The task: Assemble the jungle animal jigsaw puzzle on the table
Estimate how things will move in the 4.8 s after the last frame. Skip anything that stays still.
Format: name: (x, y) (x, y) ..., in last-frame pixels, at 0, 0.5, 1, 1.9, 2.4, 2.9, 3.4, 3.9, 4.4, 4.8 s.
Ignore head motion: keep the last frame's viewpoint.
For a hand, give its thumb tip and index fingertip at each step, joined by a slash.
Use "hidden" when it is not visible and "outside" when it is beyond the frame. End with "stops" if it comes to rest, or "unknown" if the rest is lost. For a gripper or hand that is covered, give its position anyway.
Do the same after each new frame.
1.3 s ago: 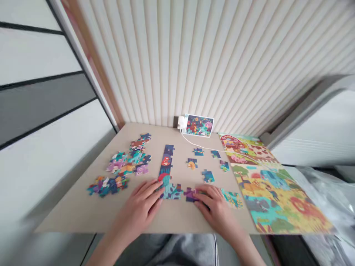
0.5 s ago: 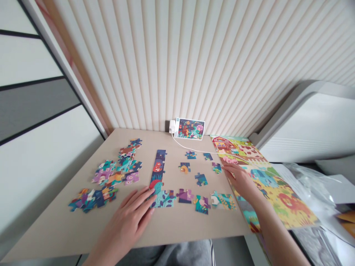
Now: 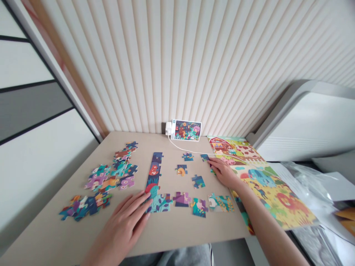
pink octopus edge puzzle piece: (126, 183) (126, 183) (126, 183) (126, 183) (126, 183) (126, 183) (126, 183) (126, 183) (131, 179) (183, 191)
left hand: (147, 215)/(154, 198) (148, 215)/(154, 199) (148, 215)/(154, 199) (148, 215)/(154, 199) (148, 215)/(154, 199) (148, 215)/(154, 199) (147, 214)/(155, 199) (129, 201)/(136, 191) (127, 183)/(132, 170) (177, 193)/(191, 178)
right hand: (213, 166)/(206, 162) (212, 167)/(206, 161) (213, 167)/(208, 162) (218, 171)/(214, 167) (216, 173)/(214, 170) (217, 170)/(215, 170) (216, 174)/(213, 173) (220, 166)/(218, 165) (219, 166)/(217, 165) (196, 184)/(190, 182)

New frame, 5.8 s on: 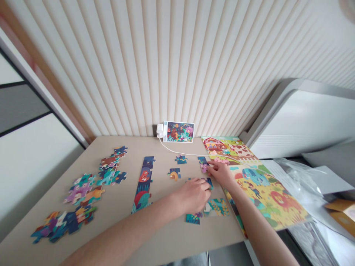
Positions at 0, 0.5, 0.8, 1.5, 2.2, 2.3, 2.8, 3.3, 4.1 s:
left hand: (210, 200)/(208, 197) (203, 184)/(206, 177) (203, 184)/(206, 177) (204, 182)/(206, 176) stops

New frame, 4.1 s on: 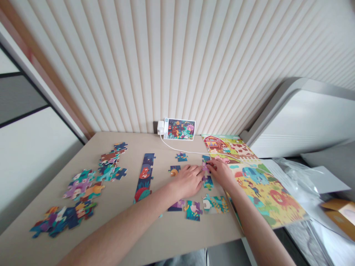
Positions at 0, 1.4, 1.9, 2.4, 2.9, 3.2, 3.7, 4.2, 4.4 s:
pink octopus face puzzle piece: (75, 191) (75, 191) (75, 191) (75, 191) (75, 191) (75, 191) (75, 191) (75, 191) (84, 189)
dark blue corner puzzle piece: (206, 159) (198, 158) stops
left hand: (204, 181)/(207, 172) (200, 176)/(202, 167) (198, 174)/(200, 164) (197, 174)/(201, 164) (198, 172)/(202, 163) (173, 192)/(187, 178) (137, 221)/(147, 201) (133, 222)/(143, 200) (88, 197)/(92, 180)
right hand: (209, 165)/(207, 163) (203, 165)/(200, 161) (210, 184)/(208, 174) (210, 183)/(207, 175) (209, 166)/(203, 162) (208, 166)/(203, 160) stops

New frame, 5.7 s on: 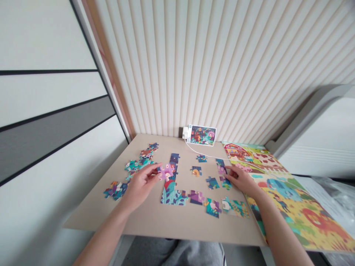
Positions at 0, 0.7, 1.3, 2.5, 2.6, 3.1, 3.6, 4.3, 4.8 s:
pink octopus face puzzle piece: (166, 172) (190, 187) (189, 172) (188, 170) (188, 170) (188, 170) (191, 173) (198, 182) (216, 167)
blue and teal puzzle piece: (202, 158) (202, 158) (202, 158) (204, 163) (206, 162) (212, 162) (203, 163) stops
left hand: (162, 174)/(163, 165) (187, 183)/(190, 180) (187, 170)/(188, 167) (185, 168)/(187, 164) (185, 168)/(187, 164) (186, 168)/(187, 163) (188, 171)/(189, 167) (196, 179)/(197, 175) (194, 183)/(199, 185)
right hand: (226, 175)/(224, 168) (229, 174)/(228, 176) (218, 170)/(213, 167) (206, 167)/(203, 159) (208, 166)/(205, 157) (213, 166)/(211, 159) (222, 159)/(219, 157) (204, 179)/(200, 175) (219, 166)/(218, 167)

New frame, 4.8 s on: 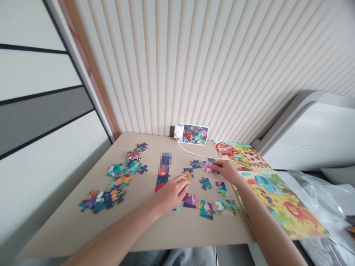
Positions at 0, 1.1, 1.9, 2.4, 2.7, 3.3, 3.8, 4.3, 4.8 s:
left hand: (188, 186)/(193, 187) (188, 188)/(193, 189) (186, 185)/(193, 183) (195, 174)/(196, 167) (193, 172)/(193, 165) (206, 219)/(208, 206) (106, 170)/(108, 167) (89, 175)/(92, 170) (97, 204)/(98, 194)
right hand: (212, 166)/(210, 167) (210, 173)/(206, 170) (210, 173)/(207, 173) (215, 171)/(211, 166) (216, 171)/(212, 166) (220, 170)/(218, 170) stops

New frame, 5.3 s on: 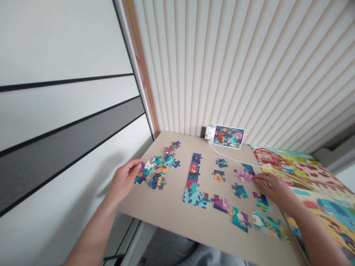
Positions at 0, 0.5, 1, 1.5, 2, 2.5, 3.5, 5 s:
purple and white puzzle piece: (146, 166) (162, 174) (170, 176) stops
teal leaf puzzle piece: hidden hidden hidden hidden (170, 154) (173, 153) (221, 177) (260, 183)
left hand: (142, 165)/(144, 161) (162, 167)/(166, 162) (173, 151)/(172, 147) (169, 147)/(168, 143) (173, 154)/(172, 149) (176, 155)/(174, 150) (222, 184)/(217, 182) (220, 210)/(223, 214)
right hand: (256, 181)/(253, 180) (256, 180)/(252, 180) (256, 180)/(253, 180) (257, 180)/(253, 179) (256, 180)/(252, 178) (258, 179)/(253, 179) (232, 191)/(225, 185) (267, 185)/(262, 175)

